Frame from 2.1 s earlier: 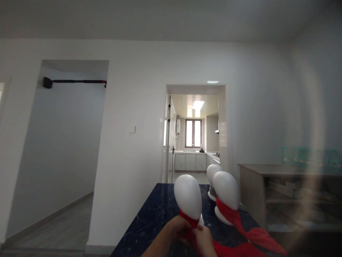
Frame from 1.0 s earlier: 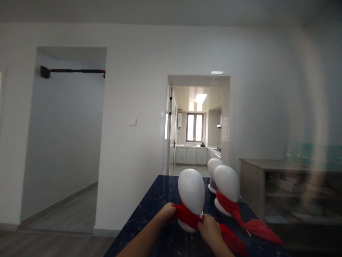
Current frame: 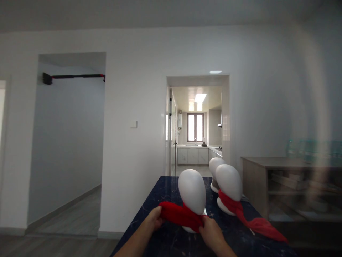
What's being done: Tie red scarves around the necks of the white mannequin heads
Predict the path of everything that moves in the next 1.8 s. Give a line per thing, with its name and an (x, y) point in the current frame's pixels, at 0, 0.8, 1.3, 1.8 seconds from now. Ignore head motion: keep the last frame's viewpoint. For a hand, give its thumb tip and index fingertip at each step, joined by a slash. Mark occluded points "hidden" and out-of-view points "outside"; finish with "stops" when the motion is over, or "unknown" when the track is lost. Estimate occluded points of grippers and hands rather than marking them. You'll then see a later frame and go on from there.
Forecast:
red scarf: (185, 217) (191, 219) (195, 220) (197, 219)
right hand: (205, 229)/(200, 224) (198, 221)/(199, 218) (198, 221)/(196, 220) (208, 234)/(204, 230)

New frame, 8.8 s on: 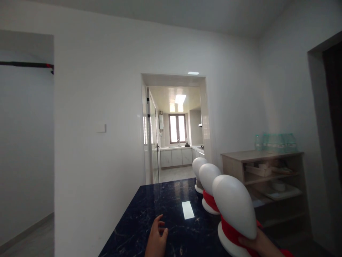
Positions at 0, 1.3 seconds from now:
white mannequin head: (234, 210) (169, 200)
red scarf: (234, 235) (178, 230)
right hand: (240, 237)/(235, 220) (181, 216)/(180, 208)

